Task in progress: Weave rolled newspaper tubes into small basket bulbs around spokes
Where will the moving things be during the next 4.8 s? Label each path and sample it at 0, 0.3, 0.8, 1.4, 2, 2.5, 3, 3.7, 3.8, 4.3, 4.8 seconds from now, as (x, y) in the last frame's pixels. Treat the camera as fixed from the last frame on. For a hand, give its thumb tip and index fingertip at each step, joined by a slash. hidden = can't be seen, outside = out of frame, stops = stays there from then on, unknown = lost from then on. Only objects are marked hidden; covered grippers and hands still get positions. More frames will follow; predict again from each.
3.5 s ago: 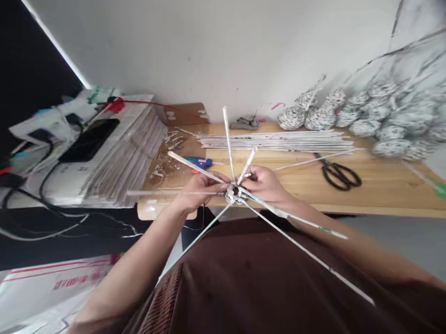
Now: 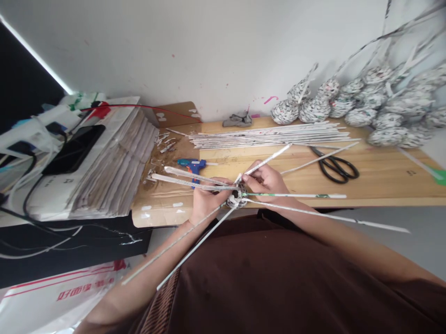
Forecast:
woven newspaper basket bulb with spokes: (236, 198) (237, 199) (237, 199) (237, 199) (236, 200) (237, 200) (237, 201) (238, 202) (237, 202) (237, 202) (222, 199)
left hand: (234, 186)/(233, 186) (234, 189)/(236, 188) (234, 189)/(235, 188) (235, 189)/(236, 188) (236, 189)/(231, 189) (238, 190)/(229, 187) (234, 188)/(232, 189) (239, 188)/(235, 187) (239, 189)/(235, 188) (236, 191)/(230, 190) (220, 188)/(216, 189)
right hand: (241, 177)/(247, 176) (238, 177)/(243, 174) (237, 175)/(240, 175) (240, 185)/(238, 178) (243, 187)/(237, 179) (241, 188)/(240, 188) (244, 188)/(242, 190) (236, 182)/(239, 187) (233, 183)/(238, 188) (228, 180)/(230, 181) (233, 191)/(228, 193)

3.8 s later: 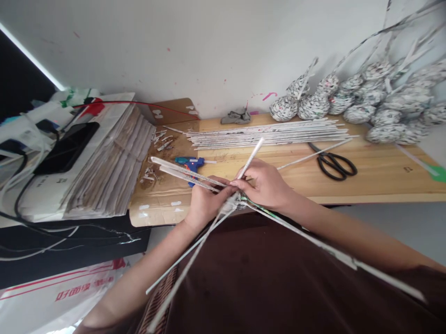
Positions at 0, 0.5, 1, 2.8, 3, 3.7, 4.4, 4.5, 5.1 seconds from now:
woven newspaper basket bulb with spokes: (236, 200) (236, 200) (221, 197) (185, 218) (186, 223) (175, 233) (142, 249) (142, 249) (146, 234)
left hand: (238, 187)/(234, 186) (235, 189)/(229, 188) (219, 186)/(214, 187) (178, 202)/(178, 201) (181, 205)/(178, 205) (168, 213)/(170, 211) (123, 235)/(130, 232) (120, 234)/(129, 232) (122, 223)/(130, 218)
right hand: (232, 181)/(237, 186) (227, 178)/(229, 179) (232, 189)/(226, 191) (175, 208)/(174, 207) (175, 210)/(173, 213) (169, 219)/(161, 221) (197, 179)/(201, 180) (197, 177)/(199, 175) (190, 189)/(200, 191)

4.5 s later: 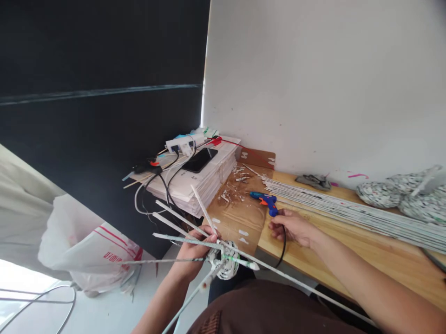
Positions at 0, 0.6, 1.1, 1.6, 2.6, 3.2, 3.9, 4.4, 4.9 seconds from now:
woven newspaper basket bulb with spokes: (225, 260) (239, 248) (249, 256) (250, 261) (249, 265) (249, 265) (248, 270) (244, 271) (238, 263)
blue hot glue gun: (268, 200) (294, 203) (315, 256) (314, 268) (310, 280) (308, 276) (305, 292) (312, 258) (271, 198)
left hand: (218, 236)/(216, 237) (232, 228)/(228, 226) (245, 230)/(239, 227) (248, 232)/(242, 230) (251, 237)/(245, 234) (251, 238)/(245, 235) (251, 245)/(243, 240) (244, 246)/(237, 239) (234, 243)/(230, 236)
right hand: (269, 218)/(271, 218) (300, 231)/(299, 236) (325, 290)/(301, 260) (325, 299)/(311, 286) (317, 300)/(304, 284) (314, 298)/(313, 298) (329, 302)/(313, 290) (315, 273)/(306, 254) (273, 194)/(267, 212)

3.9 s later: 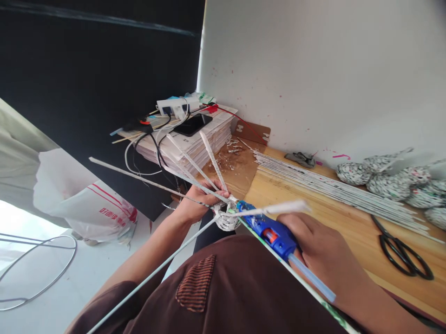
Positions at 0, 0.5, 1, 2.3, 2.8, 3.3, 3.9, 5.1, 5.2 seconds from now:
woven newspaper basket bulb with spokes: (227, 214) (224, 215) (219, 210) (238, 199) (242, 203) (244, 206) (246, 207) (254, 214) (255, 215)
blue hot glue gun: (271, 232) (282, 210) (260, 168) (250, 171) stops
single rolled newspaper tube: hidden hidden hidden (330, 187) (337, 190) (341, 192) (343, 198) (360, 211) (360, 210)
left hand: (232, 196)/(226, 194) (226, 196)/(221, 193) (218, 195)/(216, 190) (236, 185)/(230, 184) (240, 187)/(233, 184) (242, 188)/(235, 187) (246, 192)/(241, 190) (261, 201)/(256, 198) (261, 201)/(257, 199)
right hand: (287, 237)/(277, 230) (282, 220)/(278, 207) (261, 164)/(253, 180) (283, 185)/(275, 181) (287, 191)/(273, 190) (288, 192)/(277, 190) (287, 197)/(279, 198) (294, 207)/(291, 215) (293, 206)/(288, 211)

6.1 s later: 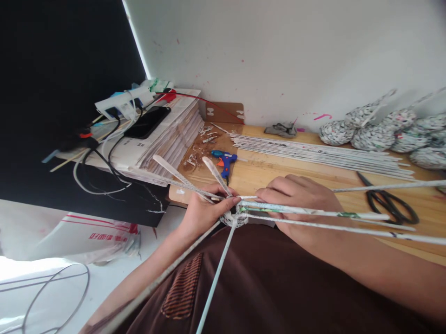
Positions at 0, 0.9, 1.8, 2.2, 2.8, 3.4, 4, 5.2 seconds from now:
woven newspaper basket bulb with spokes: (234, 213) (237, 216) (240, 217) (239, 216) (243, 212) (247, 201) (248, 202) (259, 196)
single rolled newspaper tube: (341, 190) (332, 199) (335, 204) (337, 203) (331, 191) (284, 174) (313, 162) (296, 162)
left hand: (240, 198)/(236, 196) (242, 201)/(237, 200) (244, 203)/(242, 201) (244, 201)/(241, 201) (242, 195)/(242, 198) (246, 189)/(244, 188) (253, 189)/(248, 188) (262, 182)/(255, 185)
right hand: (268, 199)/(264, 205) (254, 203)/(252, 209) (257, 208)/(253, 210) (255, 202)/(255, 207) (251, 198)/(253, 202) (260, 197)/(260, 199) (255, 194)/(258, 191) (263, 184)/(259, 184)

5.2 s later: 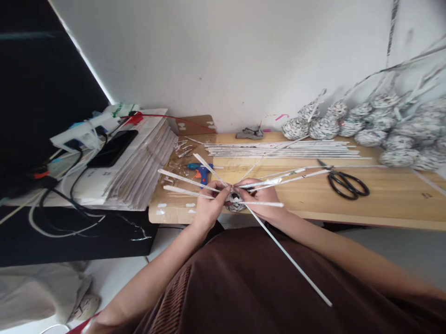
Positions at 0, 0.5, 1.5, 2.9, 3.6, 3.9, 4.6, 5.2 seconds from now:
woven newspaper basket bulb with spokes: (236, 200) (235, 202) (237, 202) (237, 207) (238, 207) (238, 208) (239, 209) (238, 205)
single rolled newspaper tube: (261, 162) (262, 164) (261, 166) (330, 174) (339, 183) (338, 184) (336, 178) (315, 169)
left hand: (234, 187)/(229, 190) (231, 197)/(233, 191) (239, 193)/(239, 188) (241, 195)/(236, 193) (238, 188)/(236, 191) (241, 191)/(237, 190) (241, 195)/(235, 194) (238, 192)/(233, 192)
right hand: (237, 188)/(234, 188) (237, 190)/(236, 193) (240, 188)/(240, 193) (239, 193)/(243, 190) (241, 194)/(243, 192) (242, 194)/(242, 191) (244, 196)/(246, 197) (242, 188)/(245, 198)

